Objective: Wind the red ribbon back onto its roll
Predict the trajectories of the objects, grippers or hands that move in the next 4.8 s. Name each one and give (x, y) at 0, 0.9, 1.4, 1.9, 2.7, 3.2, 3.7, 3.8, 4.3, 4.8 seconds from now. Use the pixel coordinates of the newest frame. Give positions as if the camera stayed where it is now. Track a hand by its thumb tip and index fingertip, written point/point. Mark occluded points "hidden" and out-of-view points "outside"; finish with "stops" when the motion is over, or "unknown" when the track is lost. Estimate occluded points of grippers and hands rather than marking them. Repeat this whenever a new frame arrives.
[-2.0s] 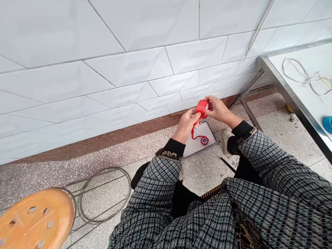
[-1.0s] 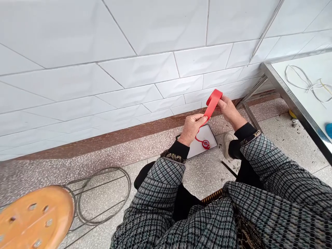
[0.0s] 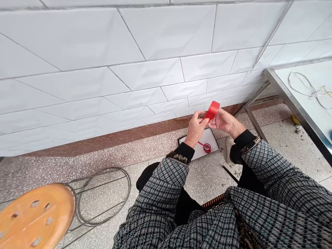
red ribbon roll: (214, 109) (212, 115) (217, 107) (223, 101) (221, 100) (218, 103) (214, 109) (214, 109) (212, 112) (208, 114)
left hand: (210, 119)/(208, 114) (212, 123)/(210, 116) (211, 121)/(205, 123) (202, 117)/(196, 123) (206, 118)/(202, 115) (210, 119)/(206, 123) (212, 121)/(209, 111) (212, 121)/(209, 111) (211, 124)/(209, 114) (211, 124)/(207, 116)
right hand: (210, 110)/(208, 112) (211, 116)/(211, 110) (216, 109)/(216, 103) (217, 100)/(218, 97) (219, 100)/(221, 99) (212, 106)/(214, 107) (207, 110)/(208, 114) (207, 109)/(208, 114) (205, 112)/(205, 117) (207, 117)/(207, 109)

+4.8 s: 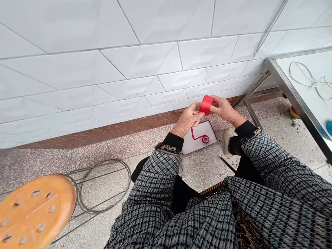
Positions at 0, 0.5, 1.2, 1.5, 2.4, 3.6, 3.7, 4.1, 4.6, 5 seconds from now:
red ribbon roll: (206, 104) (214, 94) (208, 101) (207, 101) (206, 105) (248, 81) (251, 81) (264, 80) (240, 86) (216, 102)
left hand: (209, 114)/(205, 106) (208, 110)/(205, 113) (209, 111)/(206, 117) (206, 112)/(202, 114) (206, 115)/(204, 107) (210, 133)/(207, 129) (210, 134)/(207, 132) (198, 143)/(195, 142) (179, 115)/(173, 114) (204, 102)/(209, 107)
right hand: (205, 107)/(205, 100) (211, 97)/(212, 95) (202, 103)/(204, 104) (203, 103)/(202, 105) (203, 109)/(200, 97) (247, 86)/(247, 75) (249, 85)/(250, 75) (261, 79)/(256, 74) (239, 87)/(237, 79) (219, 104)/(212, 91)

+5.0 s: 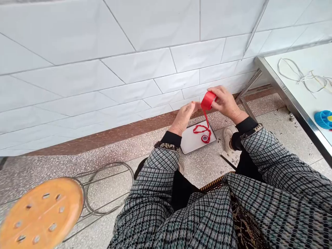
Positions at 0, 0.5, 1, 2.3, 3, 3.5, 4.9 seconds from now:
red ribbon roll: (209, 100) (205, 105) (205, 105) (216, 90) (209, 99) (209, 102) (205, 104)
left hand: (196, 101)/(202, 106) (192, 98)/(202, 111) (205, 108)/(202, 112) (207, 110)/(210, 116) (207, 112)/(206, 114) (204, 112)/(205, 103) (203, 111)/(201, 107)
right hand: (211, 102)/(204, 91) (210, 104)/(202, 96) (210, 105)/(202, 98) (213, 94)/(212, 84) (205, 98)/(203, 100) (203, 102)/(202, 104) (207, 106)/(203, 101)

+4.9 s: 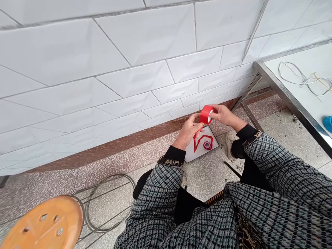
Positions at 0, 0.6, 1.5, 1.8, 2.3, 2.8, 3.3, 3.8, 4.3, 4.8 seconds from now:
red ribbon roll: (206, 114) (211, 106) (208, 113) (205, 115) (210, 109) (212, 104) (208, 108) (207, 113) (205, 115) (206, 116)
left hand: (205, 123)/(202, 117) (207, 121)/(206, 126) (209, 123)/(206, 114) (209, 123)/(205, 116) (205, 120)/(201, 118) (206, 121)/(202, 126) (205, 119)/(205, 124) (207, 122)/(204, 115) stops
right hand: (208, 115)/(204, 110) (208, 109)/(208, 109) (205, 115)/(202, 117) (203, 117)/(201, 118) (211, 112)/(208, 104) unknown

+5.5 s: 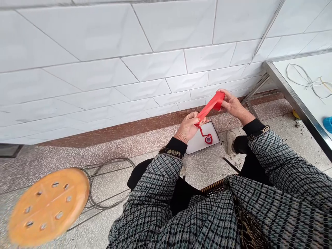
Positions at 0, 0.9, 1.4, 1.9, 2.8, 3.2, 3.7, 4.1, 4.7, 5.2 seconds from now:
red ribbon roll: (218, 100) (291, 136) (284, 125) (231, 98) (223, 89) (224, 92) (220, 95) (220, 97) (216, 99) (225, 92)
right hand: (216, 101)/(216, 91) (304, 141)/(288, 105) (310, 127)/(281, 88) (236, 96)/(222, 78) (219, 91)/(216, 87) (218, 92)/(219, 95) (215, 96)/(216, 98) (213, 98)/(215, 99) (211, 99)/(209, 101) (223, 95)/(219, 88)

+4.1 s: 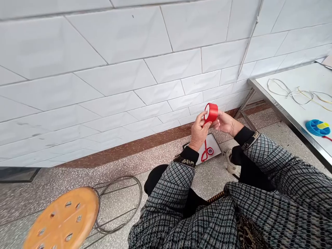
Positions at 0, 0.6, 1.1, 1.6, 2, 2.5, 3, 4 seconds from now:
red ribbon roll: (211, 112) (208, 114) (215, 108) (219, 103) (218, 104) (215, 111) (214, 113) (215, 106)
left hand: (212, 121)/(207, 113) (211, 122)/(205, 116) (207, 118)/(203, 122) (206, 119)/(208, 128) (212, 122)/(213, 129) (207, 122)/(205, 115) (207, 123)/(208, 112) (209, 122)/(208, 117)
right hand: (206, 113)/(208, 114) (204, 114)/(203, 116) (215, 109)/(211, 104) (217, 105)/(216, 104) (214, 106)/(213, 106) (211, 112)/(208, 113) (210, 114)/(208, 112) (212, 109)/(213, 106)

